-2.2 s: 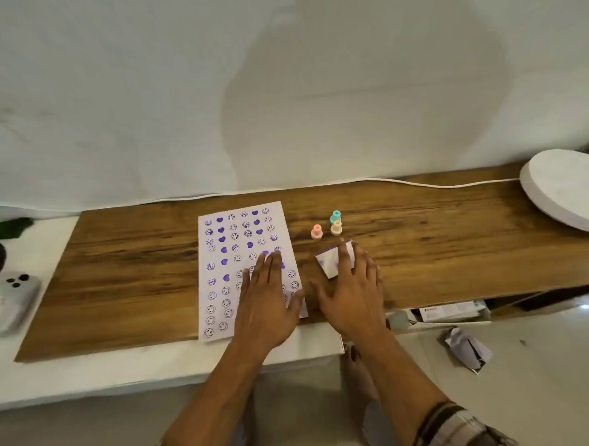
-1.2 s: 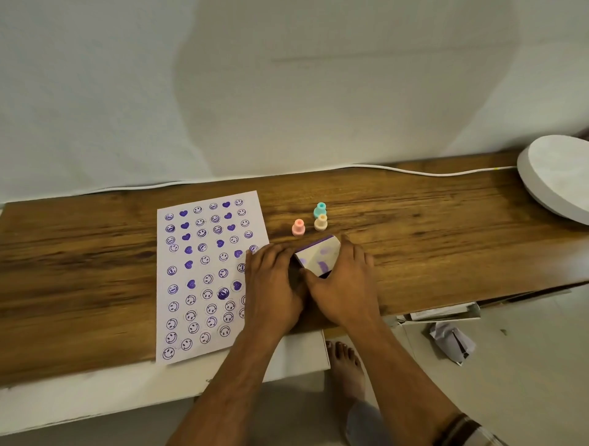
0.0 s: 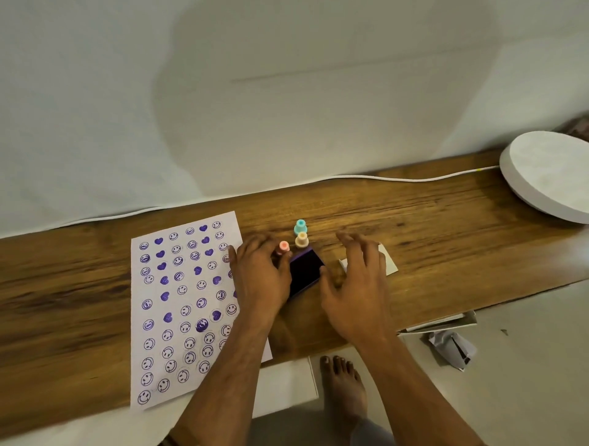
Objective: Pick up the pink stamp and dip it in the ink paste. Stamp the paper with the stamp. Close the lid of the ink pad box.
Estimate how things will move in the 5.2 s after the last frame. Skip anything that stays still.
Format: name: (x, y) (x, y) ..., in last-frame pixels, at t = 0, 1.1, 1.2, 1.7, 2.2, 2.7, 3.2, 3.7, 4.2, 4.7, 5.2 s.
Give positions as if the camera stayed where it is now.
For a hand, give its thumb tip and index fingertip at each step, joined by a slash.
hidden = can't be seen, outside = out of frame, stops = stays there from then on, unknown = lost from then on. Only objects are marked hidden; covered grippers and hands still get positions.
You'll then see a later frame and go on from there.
pink stamp: (283, 247) (253, 281) (256, 275) (296, 273) (294, 274) (218, 338) (227, 331) (226, 328) (241, 292) (241, 289) (248, 289)
small pink stamp cap: hidden (242, 286) (239, 281) (199, 273) (166, 293) (168, 281) (169, 280) (163, 281) (224, 302) (232, 290) (239, 291)
left hand: (287, 251)/(278, 238) (248, 293)/(237, 275) (247, 288)/(237, 274) (204, 280)/(195, 266) (173, 298)/(164, 285) (176, 288)/(168, 279) (176, 286)/(168, 278) (173, 285)/(164, 274) (230, 310)/(221, 296) (234, 299)/(230, 283) (241, 302)/(237, 282)
right hand: (321, 269)/(339, 234) (258, 284)/(257, 272) (258, 279)/(259, 266) (298, 275)/(300, 262) (299, 275)/(301, 265) (219, 343)/(221, 320) (228, 334)/(228, 318) (235, 316)/(239, 301) (243, 295)/(249, 278) (244, 292)/(244, 277) (250, 293)/(250, 280)

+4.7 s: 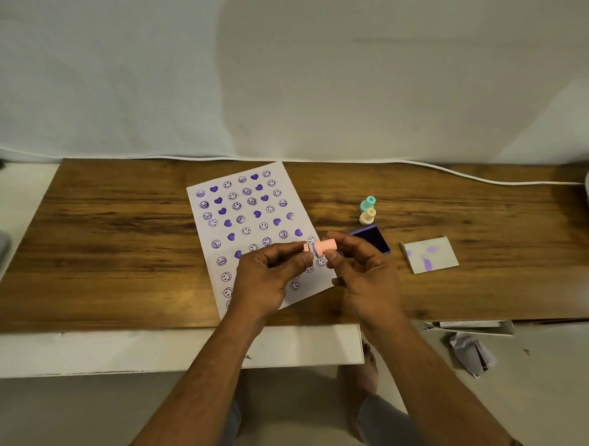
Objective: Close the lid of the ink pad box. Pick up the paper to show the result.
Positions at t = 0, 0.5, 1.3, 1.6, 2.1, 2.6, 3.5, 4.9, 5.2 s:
white ink pad lid: (431, 255) (431, 255) (428, 253) (427, 252) (389, 240) (358, 244) (357, 245) hidden (368, 247)
pink stamp: (326, 246) (327, 248) (400, 218) stops
paper with purple smiley and heart prints: (258, 236) (258, 236) (258, 236) (258, 236) (258, 236) (258, 236) (258, 236) (258, 214) hidden
left hand: (308, 256)/(303, 241) (319, 259)/(315, 241) (335, 272)/(322, 238) (338, 270)/(325, 235) (319, 256)/(306, 227) (303, 251)/(288, 223) (294, 250)/(280, 223) (182, 227)/(188, 218) outside
right hand: (327, 250)/(328, 236) (326, 253)/(330, 240) (400, 221)/(407, 207) (409, 249)/(455, 223) (366, 249)/(419, 221) (337, 255)/(381, 225) (339, 253)/(381, 225) (320, 214)/(314, 213) (518, 53)/(490, 40)

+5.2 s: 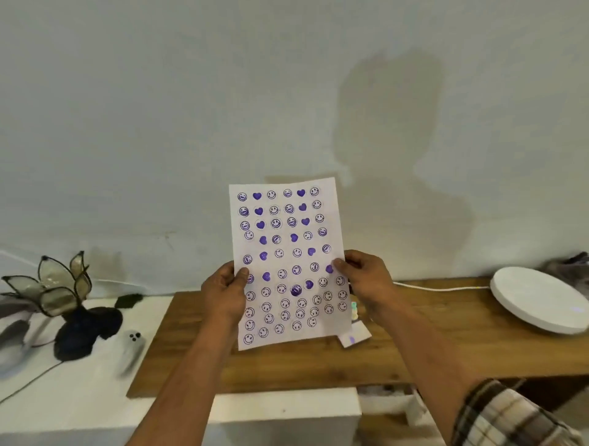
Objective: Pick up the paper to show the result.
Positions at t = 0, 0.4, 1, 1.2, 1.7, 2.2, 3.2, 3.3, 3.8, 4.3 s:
paper with purple smiley and heart prints: (290, 263) (306, 180) (317, 126) (316, 125) (317, 181) (308, 290) (297, 346) stops
left hand: (244, 268)/(249, 262) (228, 191)/(239, 178) (209, 147)/(223, 131) (205, 146)/(220, 130) (227, 193)/(237, 179) (256, 298)/(261, 294) (270, 347)/(271, 346) (270, 348)/(270, 345) (269, 377)/(263, 366) (262, 387)/(262, 369)
right hand: (337, 259)/(331, 258) (387, 178)/(383, 174) (435, 135)/(427, 131) (433, 133)/(427, 129) (412, 188)/(409, 182) (364, 294)/(363, 293) (327, 341)/(330, 342) (328, 342)/(332, 342) (330, 371)/(327, 356) (338, 383)/(331, 364)

